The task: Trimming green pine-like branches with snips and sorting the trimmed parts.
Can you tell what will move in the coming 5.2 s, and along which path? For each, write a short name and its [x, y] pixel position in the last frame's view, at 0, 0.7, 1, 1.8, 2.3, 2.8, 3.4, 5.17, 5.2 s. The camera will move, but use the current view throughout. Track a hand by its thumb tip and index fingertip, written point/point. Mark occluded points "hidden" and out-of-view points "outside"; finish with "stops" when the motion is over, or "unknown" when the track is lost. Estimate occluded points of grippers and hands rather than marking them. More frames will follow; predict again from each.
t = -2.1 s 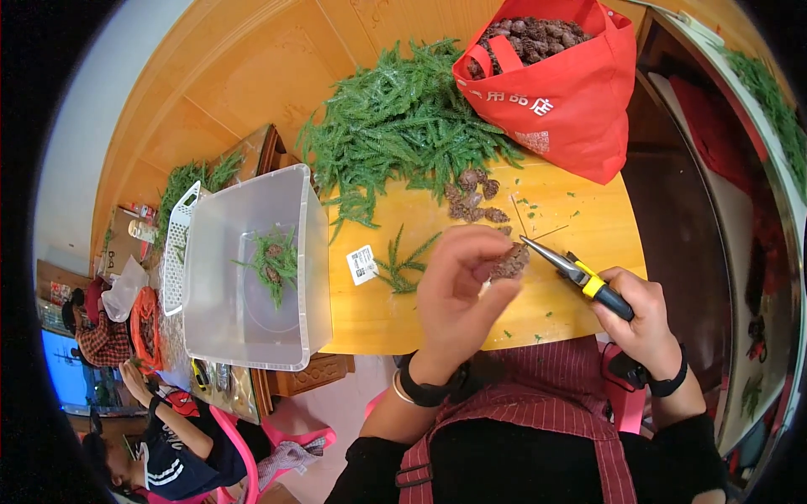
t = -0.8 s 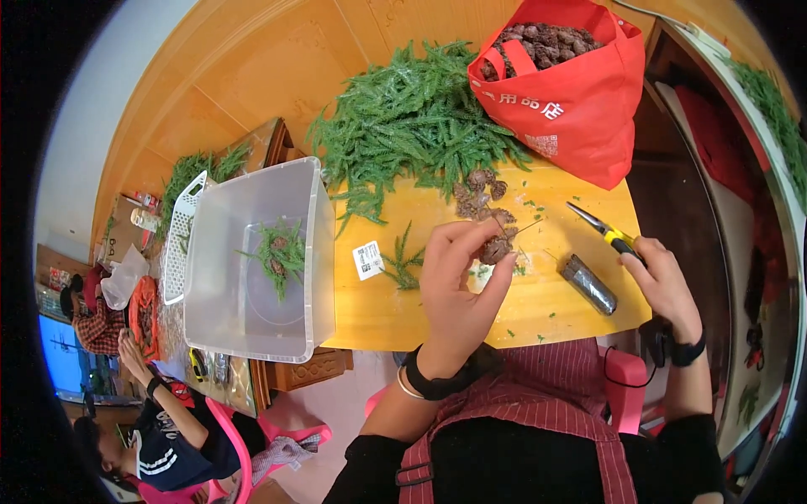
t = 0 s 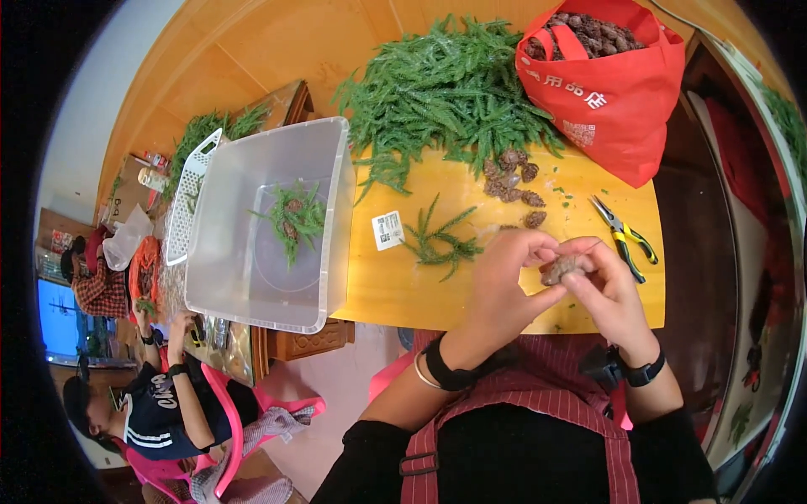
small brown pine cone with wire: [562, 268] [589, 266] [583, 272] [575, 287] [591, 289] [595, 293] [590, 285] [602, 269] [602, 271]
green pine sprig: [435, 242] [470, 223] [517, 235] [546, 241] [565, 246] [566, 244] [547, 223] [560, 243] [560, 243]
left hand: [568, 287]/[552, 239] [466, 237]/[452, 214] [487, 228]/[487, 207] [526, 249]/[529, 222] [532, 265]/[536, 254] [555, 276]/[555, 238] [524, 236]/[522, 219] [540, 239]/[543, 225] [540, 238]/[543, 225]
right hand: [573, 274]/[562, 249] [593, 267]/[586, 250] [584, 281]/[577, 259] [576, 293]/[572, 275] [589, 295]/[587, 276] [593, 297]/[590, 281] [587, 286]/[583, 269] [591, 273]/[596, 255] [589, 274]/[595, 256]

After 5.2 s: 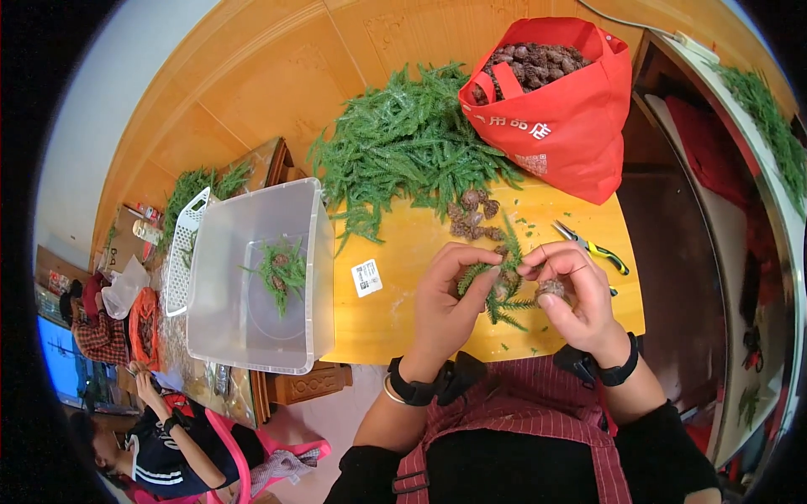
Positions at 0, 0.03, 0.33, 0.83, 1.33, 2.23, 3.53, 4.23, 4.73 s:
small brown pine cone with wire: [551, 292] [551, 294] [531, 317] [512, 293] [510, 288] [515, 285] hidden hidden hidden
green pine sprig: [501, 276] [501, 276] [498, 279] [497, 272] [496, 271] [507, 268] [515, 282] [519, 292] [521, 303]
left hand: [492, 273]/[492, 260] [492, 272]/[491, 260] [486, 267]/[483, 255] [488, 273]/[482, 262] [492, 271]/[485, 258] [494, 279]/[490, 265] [512, 305]/[514, 301] [511, 329]/[528, 320] [516, 339]/[525, 329]
right hand: [541, 297]/[545, 280] [539, 299]/[543, 281] [526, 324]/[526, 300] [512, 303]/[517, 274] [511, 301]/[505, 264] [513, 289]/[527, 274] [519, 305]/[530, 285] [534, 314]/[539, 292] [562, 317]/[547, 287]

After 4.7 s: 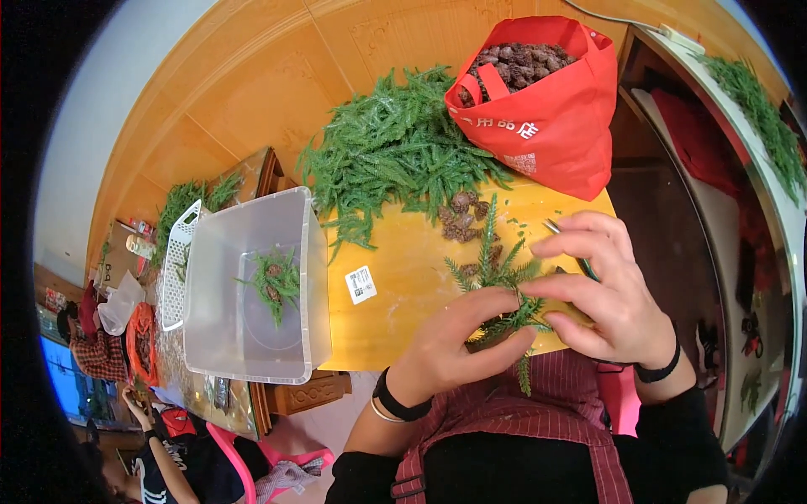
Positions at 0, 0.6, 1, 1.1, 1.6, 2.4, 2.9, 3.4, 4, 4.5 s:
green pine sprig: [514, 302] [522, 324] [524, 321] [524, 321] [527, 322] [532, 323] [531, 322] [525, 295] [526, 281] [530, 284]
left hand: [512, 339]/[520, 328] [523, 361]/[527, 324] [526, 362]/[532, 323] [525, 363]/[533, 324] [524, 364]/[533, 327] [527, 365]/[541, 351] [528, 361]/[543, 343] [529, 346]/[542, 310] [518, 298]/[523, 289] [520, 296]/[529, 273]
right hand: [556, 315]/[539, 285] [543, 344]/[533, 306] [541, 340]/[535, 308] [543, 339]/[535, 310] [549, 335]/[542, 310] [550, 338]/[549, 313] [544, 334]/[546, 320] [543, 310]/[556, 304] [534, 294]/[551, 287] [531, 285]/[547, 282]

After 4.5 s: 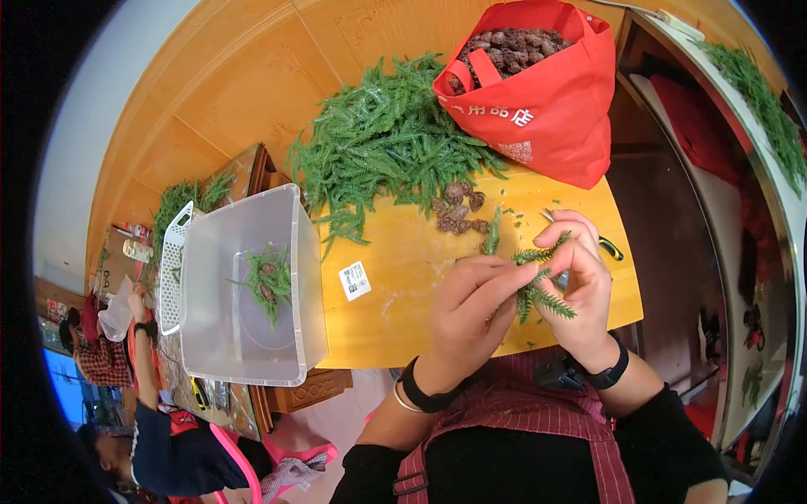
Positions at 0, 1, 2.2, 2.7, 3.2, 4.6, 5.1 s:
yellow and black needle-nose pliers: [595, 243] [595, 243] [576, 238] [554, 287] [545, 304] [555, 289] [549, 285]
small brown pine cone with wire: hidden hidden [470, 340] [462, 358] [454, 377] hidden hidden
green pine sprig: [528, 280] [514, 314] [481, 332] [467, 353] [468, 362] [467, 293] [466, 325]
left hand: [518, 292]/[526, 269] [527, 325]/[524, 309] [468, 327]/[454, 311] [447, 328]/[440, 319] [447, 356]/[451, 327] [451, 297]/[453, 299] [450, 327]/[447, 316]
right hand: [530, 280]/[546, 278] [535, 309]/[540, 302] [594, 254]/[599, 246] [580, 305]/[590, 290] [570, 308]/[587, 301] [576, 326]/[598, 310] [581, 319]/[597, 299]

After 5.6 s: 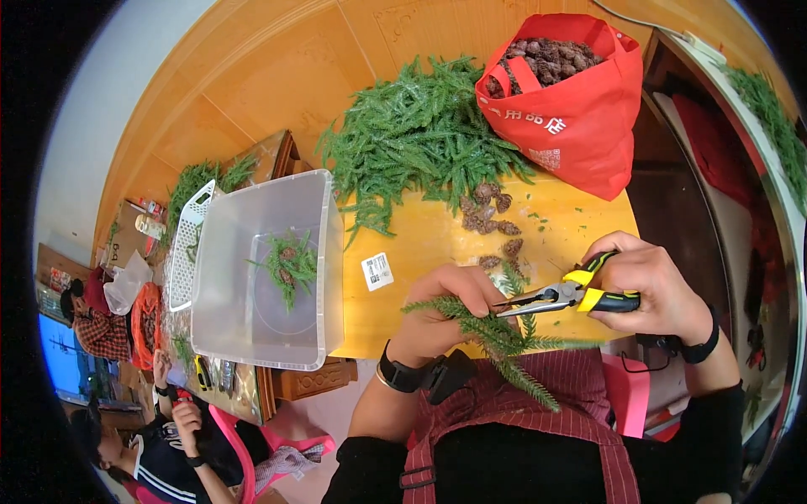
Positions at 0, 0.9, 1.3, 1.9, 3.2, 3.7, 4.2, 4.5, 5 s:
yellow and black needle-nose pliers: [575, 292] [573, 280] [575, 291] [572, 277] [577, 274] [577, 282] [572, 274] [574, 274] [579, 283]
small brown pine cone with wire: hidden hidden [492, 349] hidden hidden [494, 340] [497, 329] [499, 323] [499, 343]
green pine sprig: [499, 336] [493, 308] [499, 328] [504, 277] [503, 274] [503, 324] [508, 269] [506, 308] [509, 325]
left hand: [487, 332]/[473, 310] [489, 312]/[481, 289] [489, 322]/[471, 298] [483, 291]/[493, 285] [488, 287]/[497, 278] [492, 315]/[485, 288] [491, 288]/[500, 278] [494, 302]/[486, 276] [498, 305]/[485, 284]
right hand: [596, 318]/[614, 302] [599, 315]/[616, 300] [596, 322]/[611, 302] [600, 313]/[624, 300] [606, 304]/[627, 295] [597, 309]/[609, 295] stops

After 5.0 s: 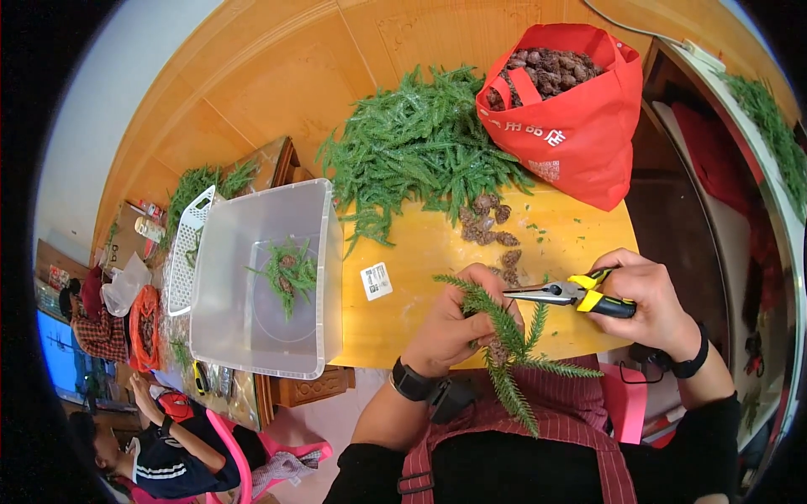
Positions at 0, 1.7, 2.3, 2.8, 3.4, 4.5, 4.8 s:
yellow and black needle-nose pliers: [576, 295] [590, 278] [569, 290] [583, 298] [581, 311] [598, 332] [598, 343]
small brown pine cone with wire: [497, 354] [508, 311] [518, 326] hidden hidden [526, 314] [530, 321]
green pine sprig: [507, 336] [510, 298] [524, 312] [518, 294] [513, 306] [520, 325] [522, 333]
left hand: [496, 318]/[483, 297] [503, 307]/[506, 292] [510, 322]/[517, 301] [508, 309]/[512, 298] [505, 324]/[512, 319] [503, 343]/[521, 312] [510, 357]/[524, 320]
right hand: [593, 317]/[608, 307] [607, 315]/[624, 303] [577, 323]/[602, 321] [599, 335]/[612, 323] [597, 346]/[612, 327] [619, 353]/[617, 349] [629, 339]/[638, 359]

